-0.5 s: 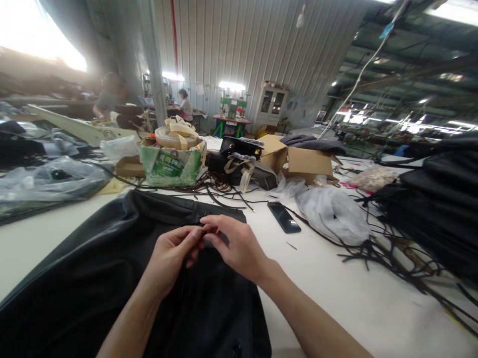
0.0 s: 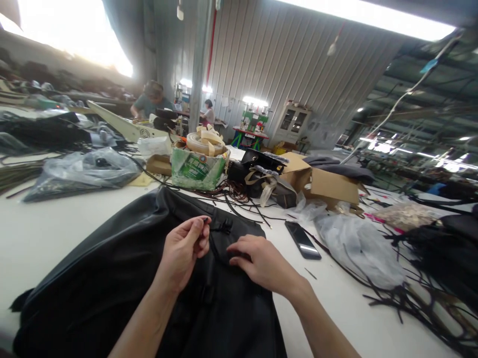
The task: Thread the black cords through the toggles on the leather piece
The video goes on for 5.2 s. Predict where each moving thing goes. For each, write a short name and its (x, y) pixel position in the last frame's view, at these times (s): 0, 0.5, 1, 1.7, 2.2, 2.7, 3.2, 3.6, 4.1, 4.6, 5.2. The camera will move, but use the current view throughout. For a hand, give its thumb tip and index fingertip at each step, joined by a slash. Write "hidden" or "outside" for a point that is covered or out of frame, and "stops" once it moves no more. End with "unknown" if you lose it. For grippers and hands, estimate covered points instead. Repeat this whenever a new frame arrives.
black cord: (214, 249) (213, 255) (214, 250) (211, 243) (229, 245) (237, 244) (234, 244) (236, 245) stops
black tubular cord toggle: (236, 255) (233, 260) hidden hidden (245, 238) (244, 244) (241, 246) (244, 247) (252, 252) (253, 255) (254, 256)
left hand: (206, 218)/(210, 221) (204, 218)/(210, 220) (203, 218)/(208, 220) (199, 216)/(205, 218) (214, 225)/(219, 229) (238, 247)/(233, 256) (235, 240)/(229, 244) (236, 241)/(229, 253) (239, 242)/(232, 252) (235, 243)/(228, 260) (239, 245)/(233, 253)
right hand: (231, 261)/(225, 256) (232, 267)/(224, 264) (237, 251)/(223, 237) (223, 254)/(220, 251) (247, 242)/(238, 231) (253, 247)/(245, 243) (244, 251)/(243, 248) (251, 249)/(243, 246) (245, 250)/(241, 250) (245, 253)/(242, 254) (245, 252)/(243, 255)

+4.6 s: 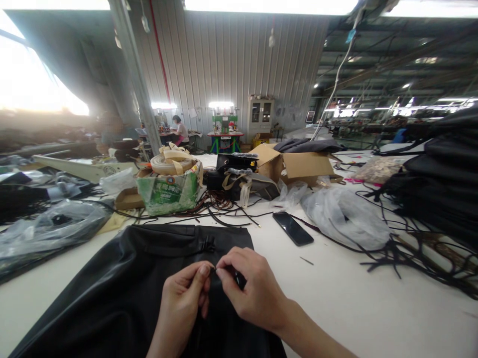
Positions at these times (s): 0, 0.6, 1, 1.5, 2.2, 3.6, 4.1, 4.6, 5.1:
thin metal pin: (307, 261) (307, 261) (307, 261) (307, 261) (307, 261) (219, 266) stops
left hand: (210, 265)/(211, 285) (213, 266)/(216, 273) (216, 266)/(218, 279) (216, 266)/(218, 280) (215, 265)/(217, 279) (214, 264)/(219, 279) (215, 264)/(219, 276) (214, 264)/(217, 278) (215, 264)/(216, 285)
right hand: (222, 272)/(219, 275) (222, 272)/(221, 275) (221, 271)/(220, 277) (220, 273)/(214, 274) (224, 278)/(214, 265) (230, 267)/(220, 271) (231, 271)/(223, 276) (229, 271)/(222, 278) (228, 271)/(220, 280)

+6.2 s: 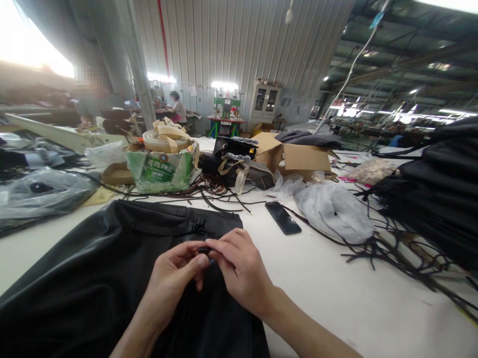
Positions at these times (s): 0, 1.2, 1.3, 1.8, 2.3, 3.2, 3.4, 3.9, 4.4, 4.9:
left hand: (209, 253)/(208, 247) (212, 257)/(211, 254) (211, 255)/(210, 253) (197, 245)/(199, 242) (203, 248)/(202, 243) (207, 251)/(207, 249) (208, 250)/(206, 247) (208, 252)/(207, 248) (199, 245)/(203, 244) (196, 246)/(201, 243)
right hand: (218, 251)/(204, 245) (218, 253)/(213, 252) (217, 252)/(211, 253) (218, 251)/(209, 247) (221, 248)/(212, 248) (217, 251)/(209, 253) (217, 252)/(207, 254) (217, 257)/(208, 262) (214, 256)/(203, 255) (216, 256)/(205, 255)

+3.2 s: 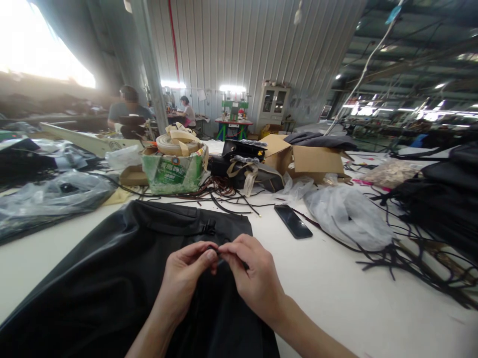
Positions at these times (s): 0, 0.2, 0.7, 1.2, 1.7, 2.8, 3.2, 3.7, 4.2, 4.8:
thin metal pin: hidden hidden hidden hidden (214, 249) hidden hidden (218, 250) (216, 252) (255, 244)
left hand: (218, 251)/(217, 249) (218, 250)/(217, 247) (219, 252)/(217, 248) (210, 245)/(213, 244) (207, 246)/(211, 243) (220, 253)/(217, 257) (217, 249)/(218, 248) (210, 246)/(211, 253) (204, 248)/(205, 259) (208, 246)/(207, 255)
right hand: (227, 252)/(219, 253) (227, 253)/(218, 254) (227, 257)/(219, 261) (225, 256)/(214, 255) (226, 256)/(215, 255) (228, 256)/(219, 260) (230, 251)/(220, 254) (228, 253)/(219, 256) (228, 255)/(219, 259) (271, 225)/(267, 222)

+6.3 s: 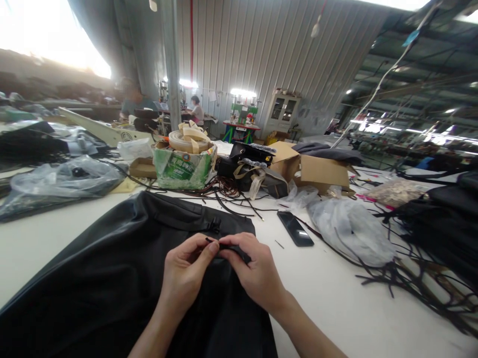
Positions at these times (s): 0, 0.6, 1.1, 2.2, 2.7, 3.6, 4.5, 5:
black cord: (218, 245) (215, 241) (206, 242) (212, 249) (212, 248) (213, 245) (213, 245) (212, 256)
black tubular cord toggle: (235, 251) (234, 248) (236, 253) (247, 252) (236, 265) (239, 264) (243, 257) (244, 262)
left hand: (219, 243)/(219, 249) (219, 241)/(219, 251) (201, 232)/(202, 236) (207, 234)/(200, 238) (209, 235)/(207, 236) (205, 234)/(205, 236) (194, 229)/(202, 231) (181, 228)/(184, 233)
right hand: (224, 250)/(219, 244) (219, 248)/(213, 236) (214, 257)/(213, 248) (233, 251)/(226, 246) (221, 262)/(218, 256) (227, 256)/(223, 252) (228, 254)/(227, 244) (249, 237)/(241, 237)

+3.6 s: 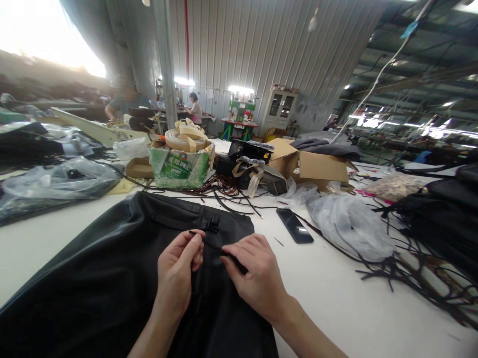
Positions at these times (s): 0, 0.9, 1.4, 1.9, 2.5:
black cord: (211, 246) (212, 246) (210, 256) (210, 254) (213, 252)
left hand: (203, 235)/(203, 237) (191, 229)/(200, 231) (178, 229)/(181, 234) (169, 228)/(177, 225) (168, 227)/(178, 226)
right hand: (226, 256)/(222, 253) (227, 254)/(226, 244) (248, 236)/(240, 236) (245, 237)/(238, 238) (245, 239)/(236, 238)

